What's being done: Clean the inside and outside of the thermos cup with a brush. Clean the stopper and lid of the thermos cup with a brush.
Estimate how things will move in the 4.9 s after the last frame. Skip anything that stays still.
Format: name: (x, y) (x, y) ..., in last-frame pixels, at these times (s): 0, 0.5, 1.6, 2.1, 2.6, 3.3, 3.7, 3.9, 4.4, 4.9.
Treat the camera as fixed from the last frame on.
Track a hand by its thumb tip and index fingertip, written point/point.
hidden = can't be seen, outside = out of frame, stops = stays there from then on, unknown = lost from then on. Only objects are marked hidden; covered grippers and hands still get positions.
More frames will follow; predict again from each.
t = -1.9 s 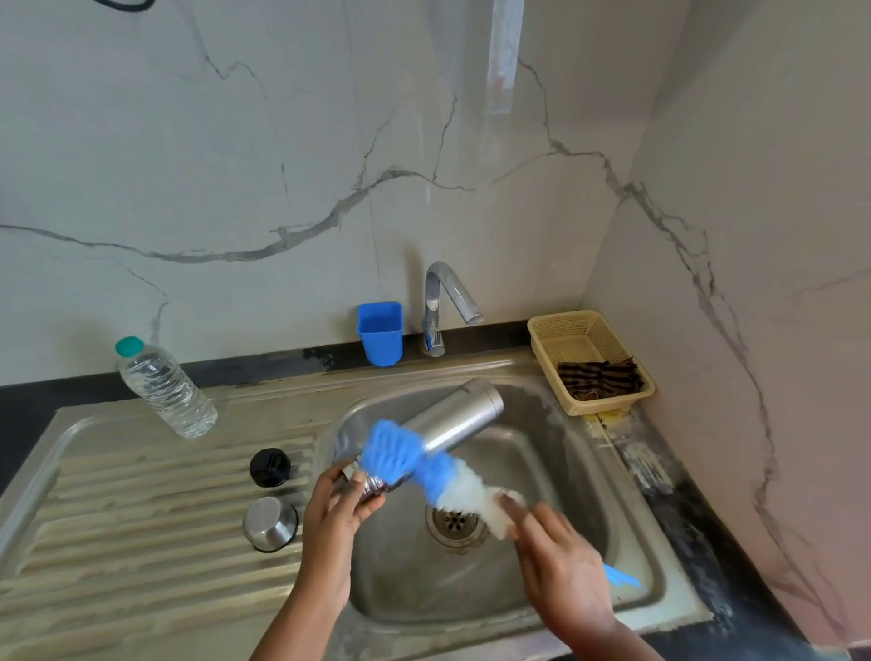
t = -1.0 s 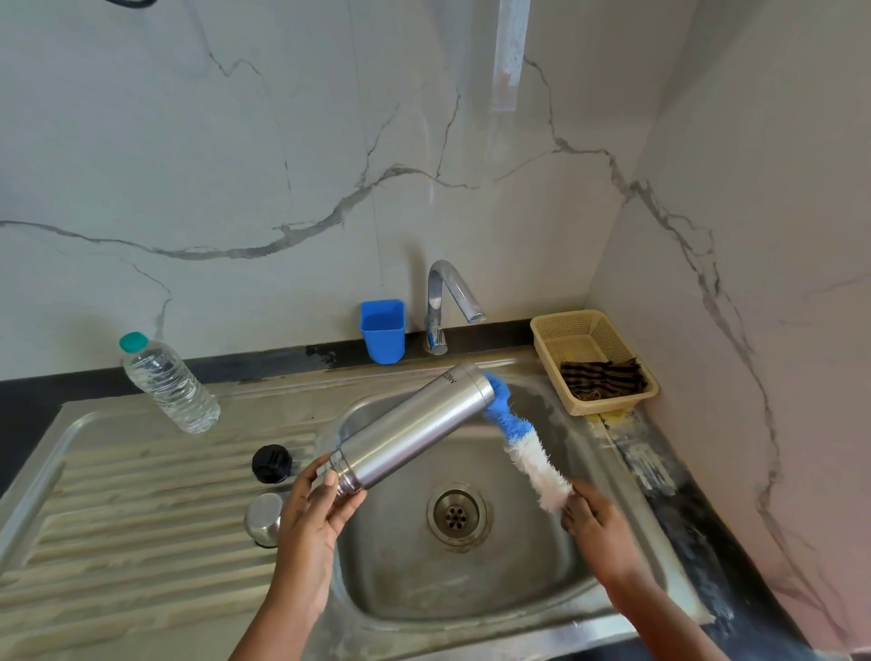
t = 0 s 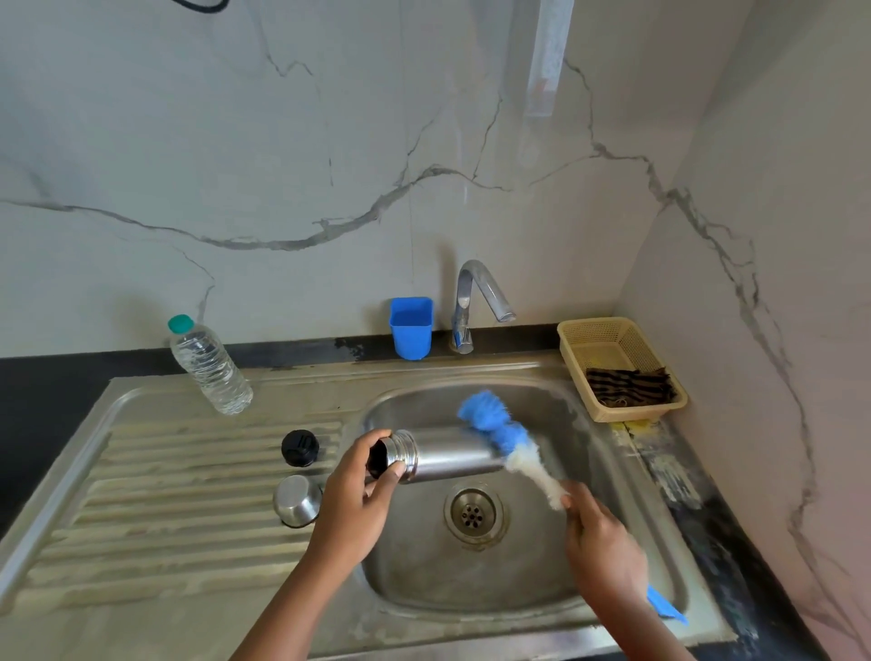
stainless steel thermos body: (442, 454) (314, 398) (200, 455) (204, 459) (201, 460) (193, 454) stops
blue and white bottle brush: (520, 451) (527, 471) (492, 489) (489, 488) (486, 494) (429, 320) (424, 309) (424, 312) (439, 310) (450, 331)
left hand: (396, 469)/(393, 436) (240, 389)/(235, 356) (155, 408)/(154, 394) (160, 414)/(160, 404) (201, 396)/(187, 350) (397, 371)/(374, 327) (416, 369)/(397, 316) (416, 372)/(398, 318) (407, 373)/(396, 320) (403, 375)/(398, 319)
right hand: (571, 506)/(560, 483) (569, 541)/(561, 499) (525, 557)/(525, 521) (522, 558)/(523, 523) (515, 559)/(518, 528) (470, 361)/(456, 324) (454, 335)/(448, 314) (456, 339)/(448, 319) (481, 369)/(466, 318) (492, 406)/(476, 351)

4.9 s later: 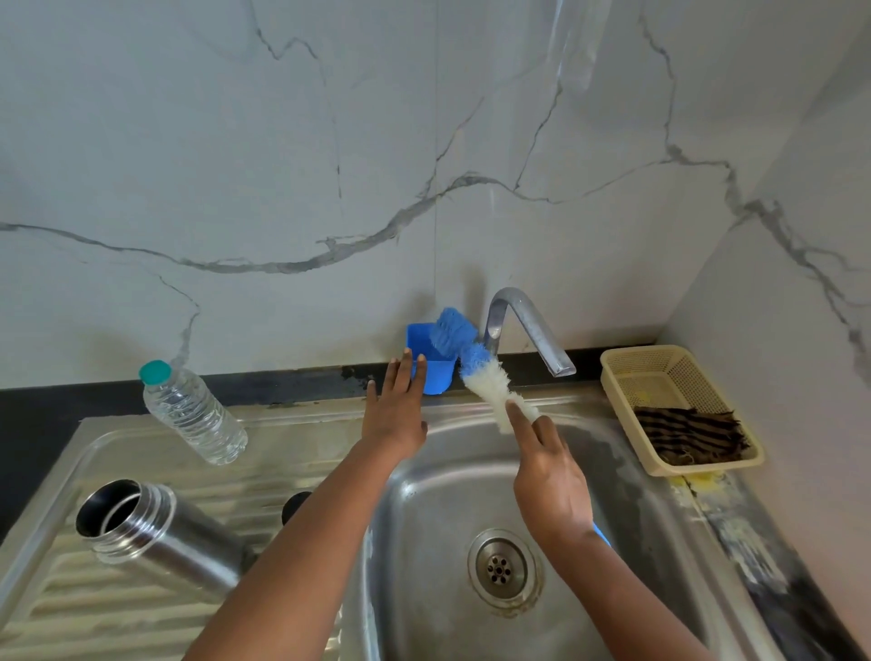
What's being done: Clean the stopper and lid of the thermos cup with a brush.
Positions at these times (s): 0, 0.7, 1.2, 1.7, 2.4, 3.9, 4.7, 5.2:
blue and white bottle brush: (485, 375) (513, 430) (523, 505) (522, 550) (554, 566) (553, 551) (557, 541) (551, 567)
black thermos stopper: (294, 506) hidden hidden (422, 486) (441, 502) (458, 494) (454, 490) (447, 492)
left hand: (424, 420)/(418, 354) (358, 507)/(336, 463) (303, 506)/(311, 488) (438, 515)/(423, 475) (458, 536)/(460, 479) (461, 504)/(452, 471) (451, 504)/(446, 465) (441, 493)/(446, 465)
right hand: (538, 470)/(517, 402) (573, 526)/(549, 468) (587, 601)/(558, 539) (592, 647)/(572, 608) (637, 649)/(611, 614) (619, 655)/(597, 614) (616, 652)/(601, 616) outside/(602, 638)

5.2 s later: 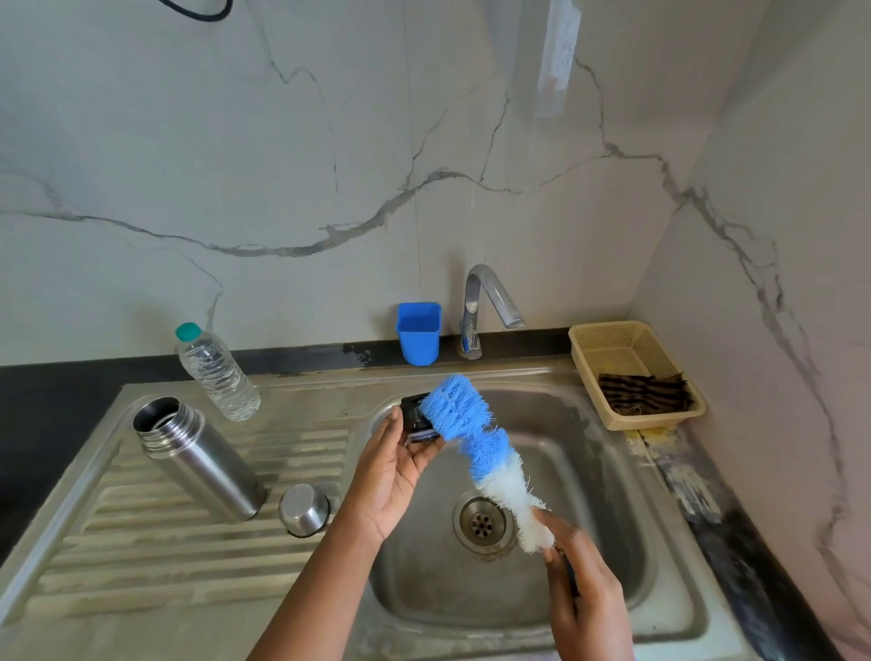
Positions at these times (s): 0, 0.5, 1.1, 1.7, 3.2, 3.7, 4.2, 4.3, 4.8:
blue and white bottle brush: (498, 473) (499, 479) (493, 486) (495, 490) (505, 495) (524, 488) (531, 472) (537, 466) (525, 486)
black thermos stopper: (418, 418) (417, 421) (413, 418) (416, 444) (416, 433) (424, 431) (447, 453) (447, 445) (428, 453)
left hand: (406, 403)/(420, 402) (427, 418)/(430, 406) (402, 418)/(427, 406) (419, 422)/(438, 416) (445, 470)/(411, 407) (441, 463)/(415, 424) (449, 482)/(436, 437) (446, 479)/(434, 433) (438, 483)/(431, 436)
right hand: (546, 550)/(531, 516) (543, 555)/(530, 522) (545, 565)/(527, 525) (546, 573)/(526, 534) (576, 566)/(543, 529) (584, 562)/(558, 524) (607, 554)/(571, 507) (611, 550)/(579, 498) (604, 561)/(570, 511)

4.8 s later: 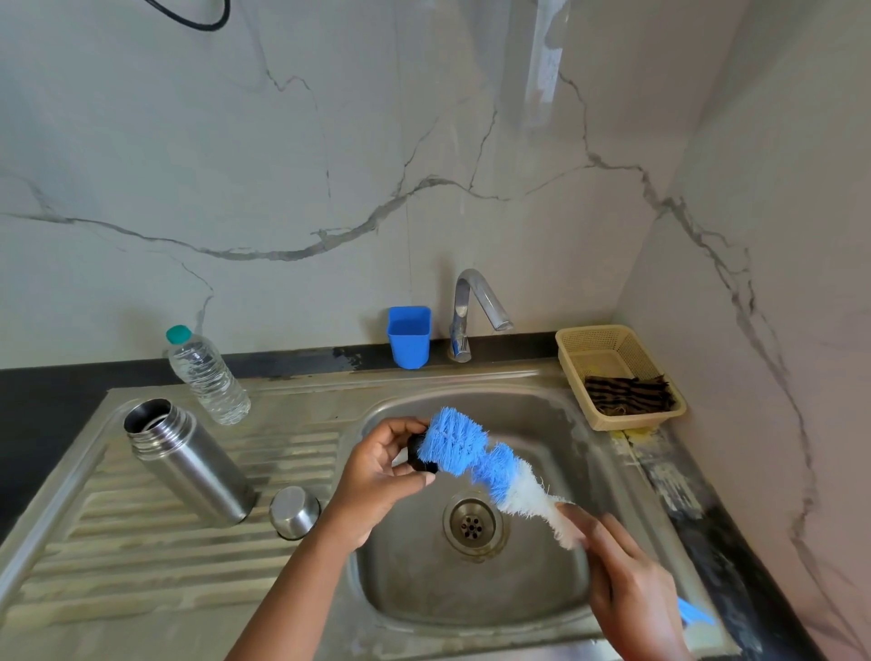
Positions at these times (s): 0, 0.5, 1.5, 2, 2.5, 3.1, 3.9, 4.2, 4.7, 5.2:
blue and white bottle brush: (514, 484) (504, 476) (512, 467) (504, 480) (491, 474) (498, 473) (494, 452) (496, 472) (492, 485) (490, 490)
black thermos stopper: (419, 452) (408, 433) (420, 441) (405, 417) (406, 448) (399, 418) (424, 439) (398, 415) (405, 453) (401, 437)
left hand: (429, 482)/(423, 436) (406, 461)/(401, 421) (433, 468)/(419, 426) (411, 433)/(403, 409) (423, 467)/(408, 428) (399, 436)/(394, 408) (427, 464)/(413, 426) (396, 428)/(395, 408) (440, 465)/(415, 424) (437, 479)/(419, 421)
right hand: (591, 555)/(557, 506) (558, 547)/(542, 512) (604, 556)/(559, 497) (572, 555)/(540, 508) (581, 559)/(539, 499) (554, 550)/(528, 506) (570, 545)/(538, 484) (555, 556)/(532, 506) (576, 557)/(532, 511) (596, 565)/(541, 515)

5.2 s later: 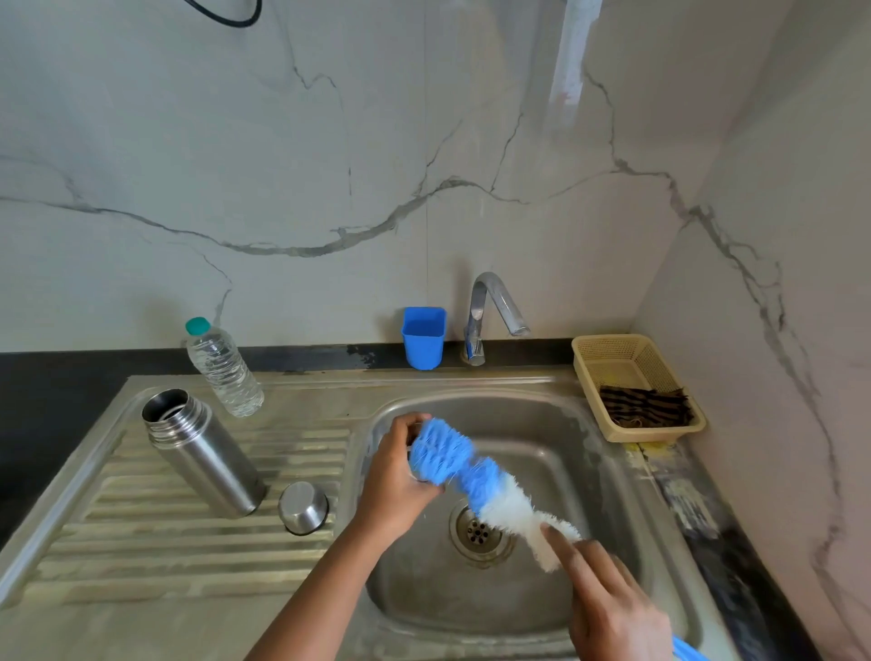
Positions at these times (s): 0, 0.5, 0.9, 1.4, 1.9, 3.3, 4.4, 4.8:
blue and white bottle brush: (499, 497) (539, 493) (512, 517) (505, 523) (489, 479) (449, 318) (472, 392) (476, 473)
black thermos stopper: (412, 439) (426, 464) (353, 437) (311, 450) hidden (302, 455) stops
left hand: (446, 483)/(430, 423) (445, 488)/(426, 447) (368, 452)/(349, 427) (319, 466)/(307, 439) (341, 431)/(326, 404) (434, 381)/(412, 330) (364, 469)/(348, 420) (330, 516)/(317, 480)
right hand: (606, 582)/(551, 526) (602, 595)/(578, 526) (585, 644)/(548, 553) (576, 636)/(538, 550) (549, 573)/(521, 511) (477, 361)/(473, 331) (520, 467)/(501, 420) (530, 554)/(505, 499)

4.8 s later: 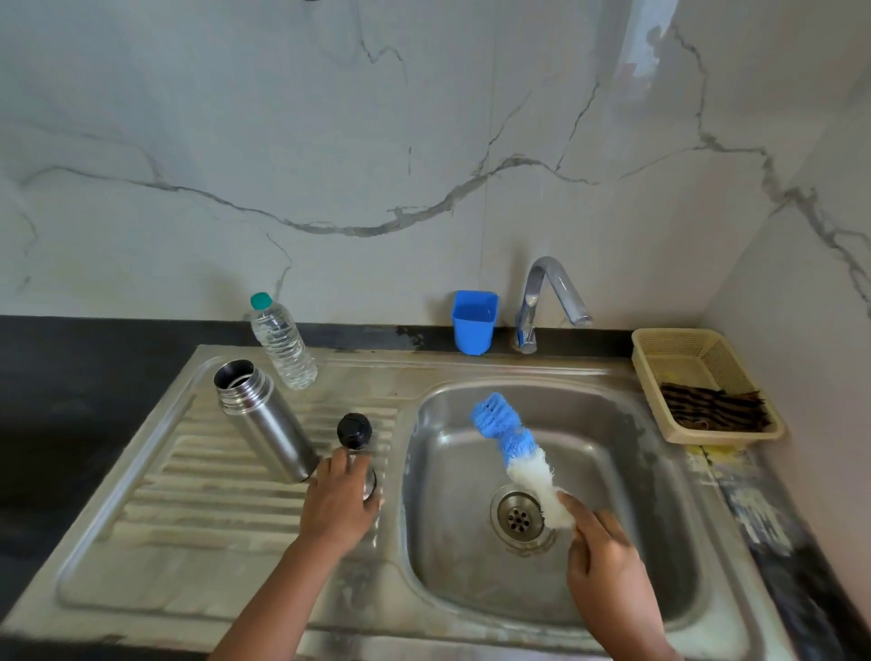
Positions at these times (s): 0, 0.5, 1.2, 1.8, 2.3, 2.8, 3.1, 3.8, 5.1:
blue and white bottle brush: (525, 463) (543, 499) (530, 511) (541, 512) (542, 509) (544, 502) (540, 508) (547, 503) (553, 506)
steel thermos lid: (367, 478) (428, 459) (471, 440) (488, 426) (491, 425) (489, 432) (477, 430) (481, 422) (489, 428)
left hand: (378, 491)/(367, 456) (424, 447)/(407, 441) (465, 433)/(472, 428) (465, 427)/(477, 439) (461, 422)/(480, 433) (478, 427)/(479, 425) (457, 421)/(477, 420) (450, 424)/(470, 426) (467, 419)/(484, 411)
right hand: (579, 550)/(556, 492) (596, 606)/(576, 554) (583, 611)/(561, 567) (584, 609)/(564, 575) (585, 606)/(572, 561) (583, 600)/(573, 554) (588, 602)/(572, 552) (594, 601)/(574, 554) (596, 597)/(580, 560)

